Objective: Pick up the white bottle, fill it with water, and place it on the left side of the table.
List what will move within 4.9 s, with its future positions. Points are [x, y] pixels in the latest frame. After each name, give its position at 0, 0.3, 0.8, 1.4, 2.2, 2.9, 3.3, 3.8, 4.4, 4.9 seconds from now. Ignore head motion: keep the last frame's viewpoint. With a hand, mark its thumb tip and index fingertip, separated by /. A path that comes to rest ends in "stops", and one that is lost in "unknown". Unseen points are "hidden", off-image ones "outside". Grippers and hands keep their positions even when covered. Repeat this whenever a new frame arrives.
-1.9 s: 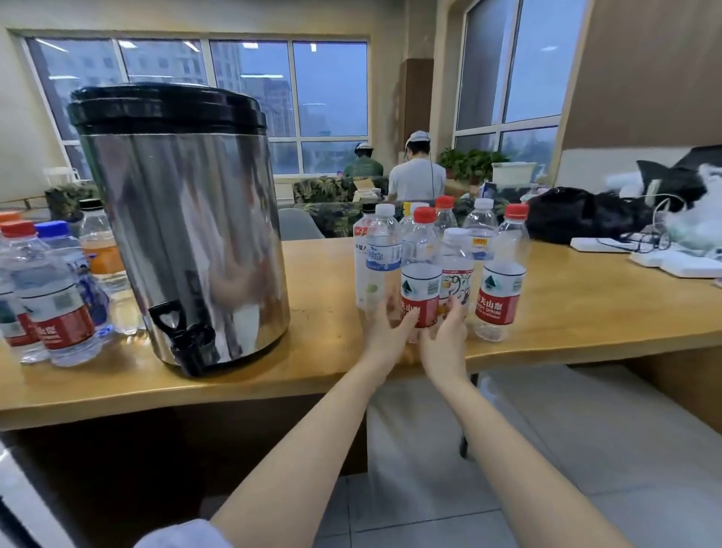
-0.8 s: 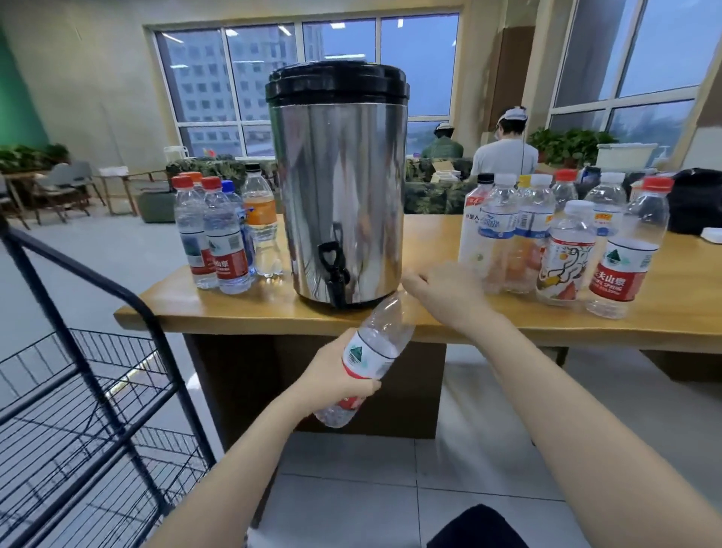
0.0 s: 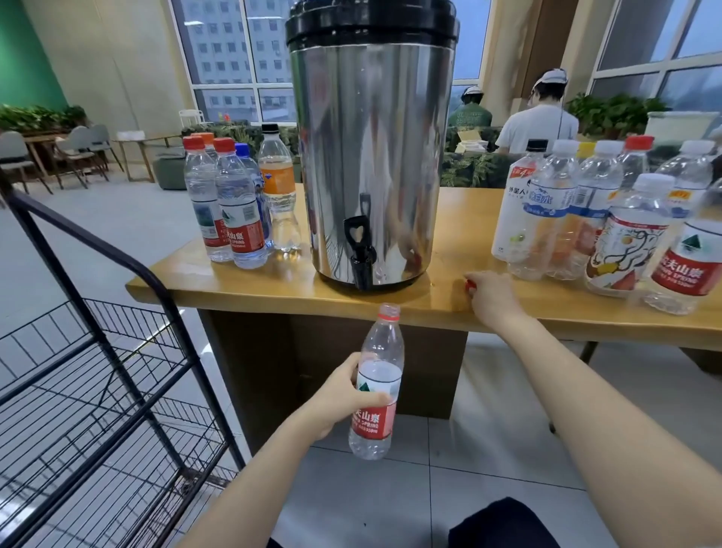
clear bottle with red and white label: [378, 384] [365, 369] [365, 357] stops
black dispenser tap lever: [358, 232] [358, 232] [356, 232] [366, 259] [372, 258] stops
left hand: [397, 397]/[384, 363] [384, 383]/[369, 349] [385, 367]/[363, 335] stops
right hand: [476, 287]/[467, 278] [432, 248]/[423, 234] [359, 218]/[352, 205] [377, 272]/[371, 259] [370, 267]/[383, 258] stops

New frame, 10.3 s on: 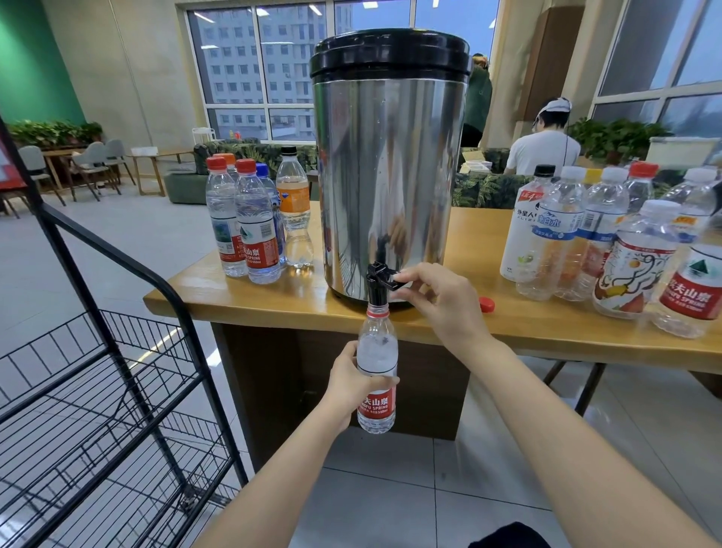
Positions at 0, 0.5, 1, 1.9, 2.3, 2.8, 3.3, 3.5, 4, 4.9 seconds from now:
clear bottle with red and white label: [377, 369] [377, 369] [380, 372] [406, 392] [402, 405] [402, 415] [361, 395] [302, 340] [276, 241] [291, 228]
red bottle cap: [486, 305] [486, 305] [467, 308] [432, 313] [437, 315] [376, 285] [319, 258] [297, 247] [274, 180] [284, 167]
black dispenser tap lever: [387, 278] [382, 266] [374, 251] stops
left hand: [397, 378]/[372, 345] [398, 378]/[372, 342] [402, 381]/[376, 346] [428, 409]/[410, 360] [427, 419]/[416, 371] [423, 434]/[418, 383] [390, 409]/[366, 348] [329, 345]/[300, 305] [278, 248]/[250, 223] [256, 254]/[264, 244]
right hand: [396, 291]/[397, 278] [393, 262]/[391, 258] [471, 288]/[468, 278] [436, 324]/[415, 304] [422, 319]/[428, 322] [429, 317]/[450, 336] [375, 290]/[404, 320] [319, 293]/[327, 294] [257, 248]/[269, 236] [274, 275]/[284, 236]

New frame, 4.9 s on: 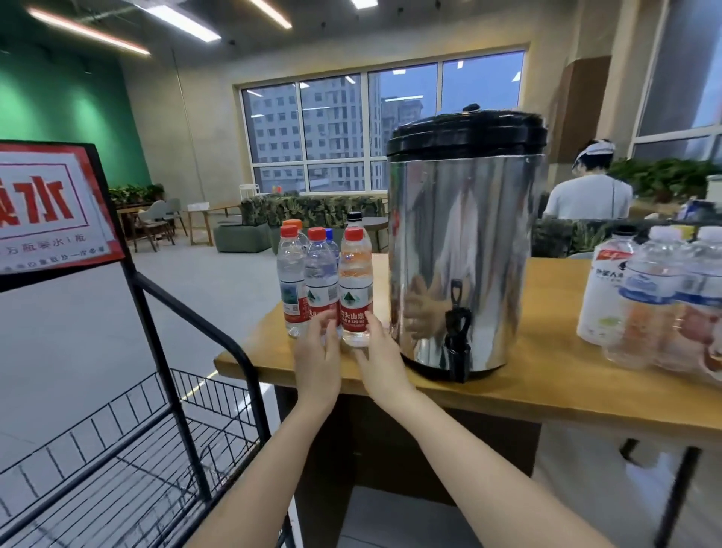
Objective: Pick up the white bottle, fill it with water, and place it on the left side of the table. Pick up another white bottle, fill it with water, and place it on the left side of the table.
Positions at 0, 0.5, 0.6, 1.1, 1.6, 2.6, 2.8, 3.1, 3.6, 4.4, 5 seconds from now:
clear bottle with blue label: [644, 298] [644, 298] [644, 298] [649, 313] [606, 328] [512, 483] [496, 490] [472, 486] [460, 456] stops
white bottle cap: [664, 233] [664, 233] [664, 233] [674, 234] [654, 254] [560, 388] [562, 369] [562, 382] [572, 386] [593, 396] [593, 396]
black dispenser tap lever: [458, 322] [458, 322] [458, 322] [458, 322] [458, 322] [458, 322] [458, 322] [458, 322] [458, 322] [465, 352] [468, 358]
left hand: [332, 322]/[338, 312] [578, 326]/[583, 313] [613, 335]/[620, 323] [654, 331]/[613, 312] [640, 349]/[600, 311] [543, 509]/[528, 473] [521, 497]/[512, 469] [496, 506]/[469, 448] [487, 468]/[449, 419] [486, 462]/[448, 418] [488, 460]/[448, 418]
right hand: [348, 344]/[357, 303] [593, 371]/[591, 331] [633, 369]/[634, 329] [643, 358]/[679, 317] [677, 331]/[655, 342] [547, 387]/[530, 382] [550, 365]/[535, 348] [565, 377]/[552, 366] [496, 321]/[484, 295] [475, 357]/[462, 346] [458, 369]/[475, 359]

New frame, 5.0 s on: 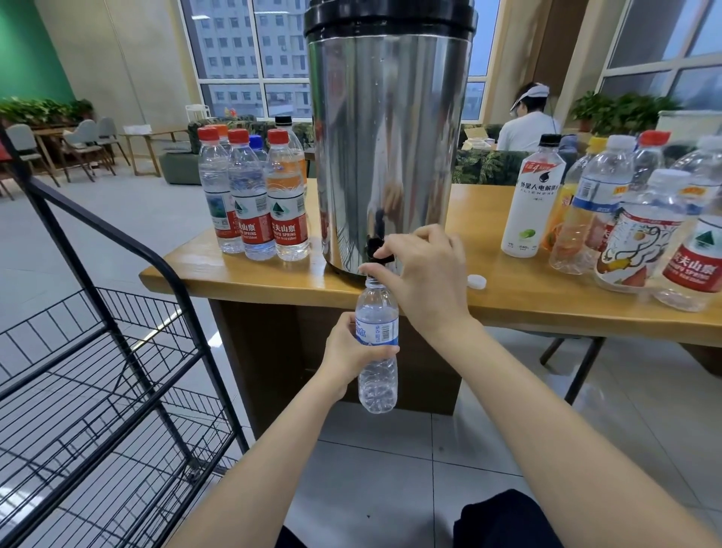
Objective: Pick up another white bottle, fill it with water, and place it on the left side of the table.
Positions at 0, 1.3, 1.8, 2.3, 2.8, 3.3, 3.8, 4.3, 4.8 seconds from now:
right hand: [363, 261]/[382, 253] [395, 261]/[393, 243] stops

